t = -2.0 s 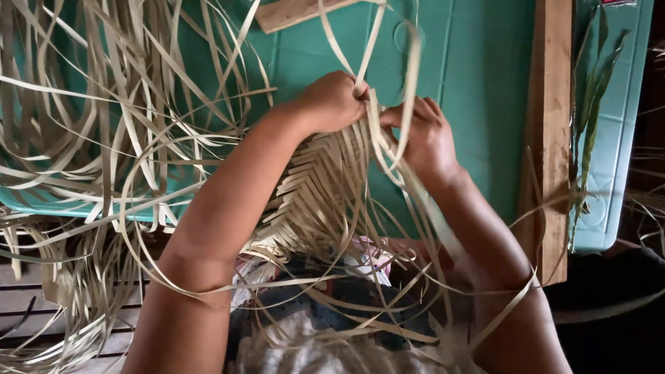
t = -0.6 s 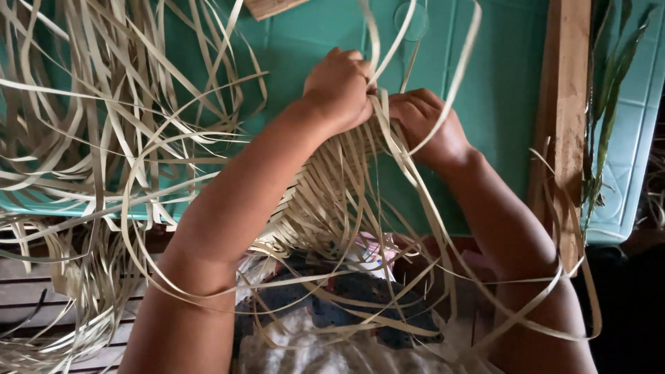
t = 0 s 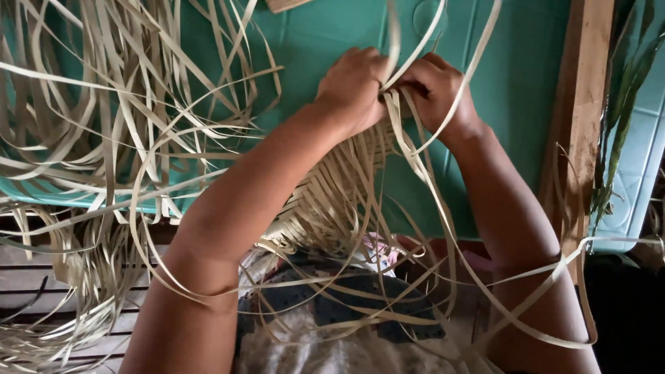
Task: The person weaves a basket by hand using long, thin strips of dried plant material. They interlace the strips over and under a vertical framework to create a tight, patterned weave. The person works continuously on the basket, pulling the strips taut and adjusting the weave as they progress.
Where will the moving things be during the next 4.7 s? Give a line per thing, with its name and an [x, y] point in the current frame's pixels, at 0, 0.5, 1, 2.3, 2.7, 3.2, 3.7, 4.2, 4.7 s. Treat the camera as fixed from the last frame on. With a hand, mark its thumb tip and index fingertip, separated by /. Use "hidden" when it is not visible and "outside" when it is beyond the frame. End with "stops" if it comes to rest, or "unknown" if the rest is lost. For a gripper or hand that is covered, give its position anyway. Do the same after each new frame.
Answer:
left hand: [381, 100]/[381, 83] [399, 98]/[396, 97] [392, 96]/[384, 95] [395, 100]/[397, 84] [397, 103]/[396, 95] [396, 104]/[390, 100] [398, 99]/[388, 96] [395, 101]/[390, 97] [393, 101]/[392, 100]
right hand: [401, 83]/[395, 86] [412, 89]/[408, 90] [411, 122]/[407, 120] outside/[426, 10] [425, 140]/[408, 98] [480, 30]/outside [584, 21]/[557, 2] [473, 159]/[470, 137] [381, 103]/[381, 47]

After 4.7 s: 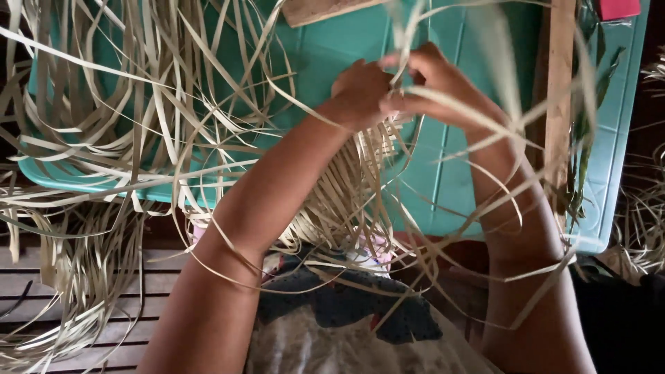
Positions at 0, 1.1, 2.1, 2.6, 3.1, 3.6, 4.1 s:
left hand: [395, 107]/[394, 106] [399, 105]/[394, 108] [421, 25]/[415, 21] unknown
right hand: [389, 104]/[390, 57] [467, 196]/[446, 213] [368, 145]/[365, 118] [378, 139]/[373, 120] [386, 118]/[378, 125] [392, 86]/[388, 98] [394, 112]/[369, 109]

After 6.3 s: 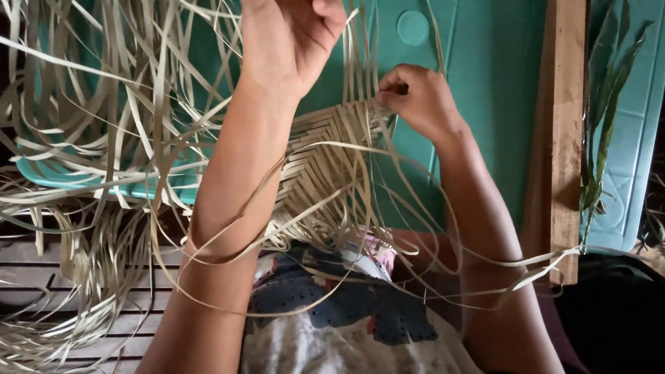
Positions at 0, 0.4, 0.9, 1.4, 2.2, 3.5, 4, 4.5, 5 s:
left hand: outside [375, 84]/[379, 72] [361, 93]/[360, 98] [369, 92]/[360, 99] [354, 89]/[350, 101] [361, 109]/[360, 103] stops
right hand: [380, 98]/[379, 96] [379, 99]/[384, 92] [384, 96]/[381, 91] [379, 95]/[381, 90] [382, 92]/[395, 99] [386, 99]/[382, 93] stops

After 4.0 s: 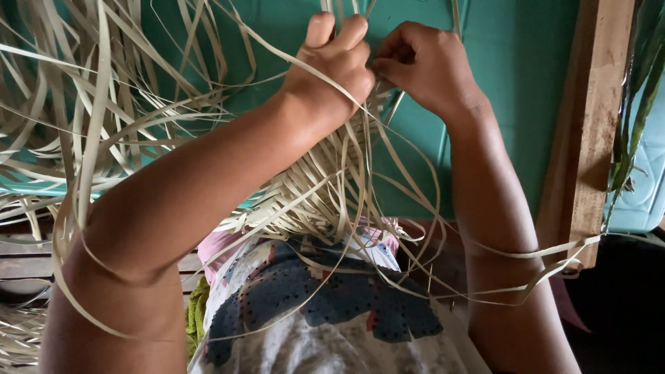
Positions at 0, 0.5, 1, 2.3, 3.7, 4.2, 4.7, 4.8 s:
partly woven straw basket with long loose strips: [322, 161] [325, 160] [324, 160] [322, 160] [308, 179] [312, 166] stops
left hand: [355, 87]/[359, 79] [358, 77]/[359, 76] [355, 81]/[357, 77] [345, 76]/[349, 69] outside/[271, 78] [303, 65]/[314, 69] [302, 78]/[313, 67] [289, 65]/[302, 44]
right hand: [380, 67]/[384, 58] [384, 63]/[383, 56] [384, 64]/[385, 58] [381, 69]/[374, 61] [372, 75]/[353, 76] [349, 81]/[346, 80] [359, 77]/[344, 78] [359, 78]/[344, 79]

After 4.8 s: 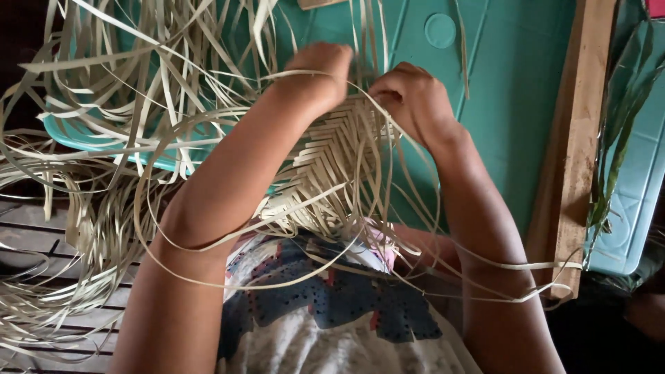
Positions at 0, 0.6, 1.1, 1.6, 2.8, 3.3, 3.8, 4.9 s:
partly woven straw basket with long loose strips: [330, 166] [333, 165] [333, 167] [332, 167] [334, 161] [334, 158] [330, 160] [352, 141]
left hand: [326, 77]/[339, 64] [338, 93]/[344, 86] [354, 92]/[342, 65] [330, 87]/[345, 53] [359, 86]/[359, 91] [368, 81]/[371, 91] [355, 83]/[367, 96] [386, 43]/[386, 48]
right hand: [382, 94]/[369, 94] [382, 88]/[372, 86] [341, 49]/[356, 58] [365, 82]/[365, 82] [388, 69]/[388, 73] [388, 69]/[391, 74] [369, 95]/[369, 89] [396, 101]/[388, 81]

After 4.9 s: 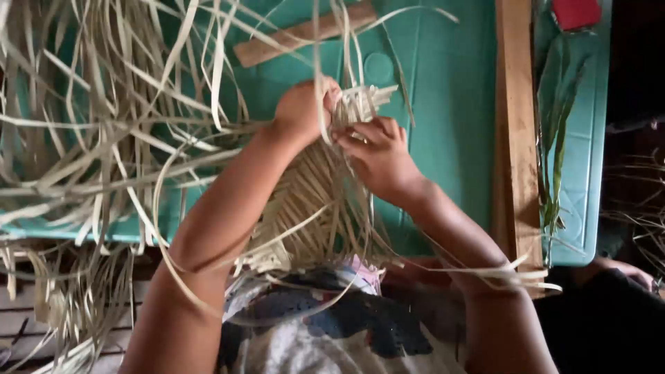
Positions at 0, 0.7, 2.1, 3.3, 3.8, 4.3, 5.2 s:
partly woven straw basket with long loose strips: [317, 187] [312, 191] [308, 200] [309, 202] [304, 202] stops
left hand: [336, 95]/[337, 97] [334, 109]/[339, 105] [339, 119]/[339, 122] [344, 123]/[343, 131] [348, 120]/[345, 125] [338, 115]/[343, 126] [350, 118]/[348, 127]
right hand: [351, 148]/[340, 133] [376, 102]/[373, 98] [365, 110]/[370, 101] [349, 111]/[346, 110] [348, 97]/[348, 85] [347, 122]/[350, 126] [366, 135]/[365, 123]

